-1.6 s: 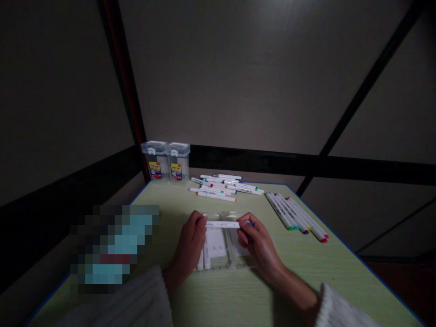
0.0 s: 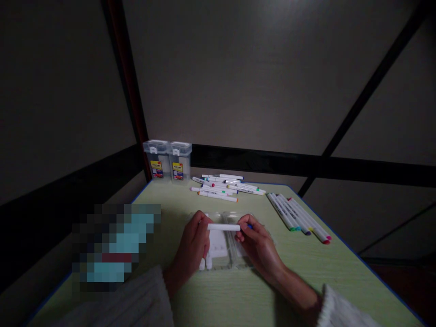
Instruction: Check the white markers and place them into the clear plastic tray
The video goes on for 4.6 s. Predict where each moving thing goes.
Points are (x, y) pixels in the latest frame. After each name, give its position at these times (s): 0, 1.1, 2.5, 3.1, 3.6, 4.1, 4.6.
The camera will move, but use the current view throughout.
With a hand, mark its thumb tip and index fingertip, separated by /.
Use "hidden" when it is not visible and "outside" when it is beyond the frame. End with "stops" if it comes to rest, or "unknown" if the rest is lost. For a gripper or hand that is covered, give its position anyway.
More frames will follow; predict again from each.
left hand: (210, 216)/(210, 229) (215, 218)/(211, 235) (217, 226)/(218, 227) (218, 223)/(215, 238) (211, 217)/(208, 243) stops
right hand: (241, 222)/(242, 229) (243, 218)/(246, 231) (245, 215)/(247, 237) (246, 215)/(249, 238) (245, 217)/(246, 232) (245, 220)/(247, 233) (245, 216)/(247, 231)

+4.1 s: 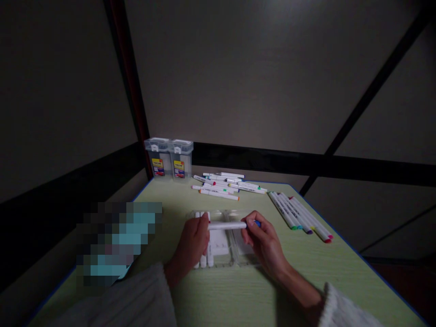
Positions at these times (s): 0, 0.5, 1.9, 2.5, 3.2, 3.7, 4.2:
left hand: (210, 213)/(207, 240) (213, 214)/(207, 243) (223, 227)/(221, 232) (223, 232)/(223, 234) (222, 227)/(221, 232) (220, 223)/(218, 233) (218, 219)/(213, 238)
right hand: (247, 218)/(249, 231) (247, 214)/(249, 229) (252, 210)/(253, 224) (254, 209)/(254, 221) (254, 210)/(254, 222) stops

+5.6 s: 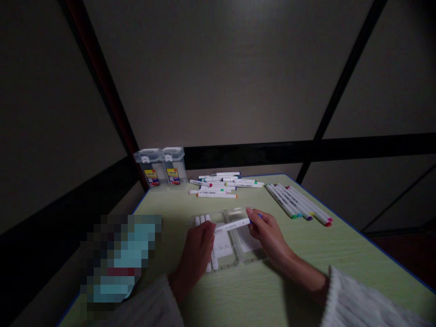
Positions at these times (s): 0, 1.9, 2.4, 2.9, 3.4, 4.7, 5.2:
white marker with blue caps: (236, 224) (235, 219) (236, 228) (238, 227) (231, 236) (215, 230) (217, 235)
left hand: (215, 222)/(212, 243) (221, 227)/(218, 249) (233, 251)/(223, 260) (240, 265)/(232, 264) (225, 227)/(218, 221) (213, 217)/(202, 204) (215, 221)/(209, 205)
right hand: (247, 208)/(255, 227) (240, 216)/(245, 232) (231, 231)/(233, 240) (234, 224)/(237, 239) (228, 236)/(229, 247) (221, 264)/(239, 258) (221, 272)/(239, 262)

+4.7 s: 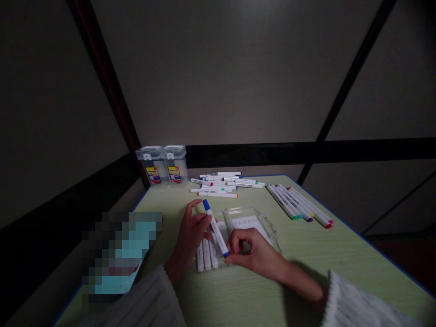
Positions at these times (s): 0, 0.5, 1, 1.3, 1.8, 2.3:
white marker with blue caps: (216, 229) (217, 233) (217, 240) stops
left hand: (214, 215)/(203, 202) (216, 220)/(210, 204) (212, 225)/(211, 210) (205, 221)/(210, 214) (202, 224)/(210, 215) (207, 225)/(212, 215)
right hand: (221, 262)/(239, 257) (221, 271)/(238, 261) (220, 280)/(227, 252) (220, 279)/(218, 240) (219, 276)/(214, 238) (219, 270)/(215, 242)

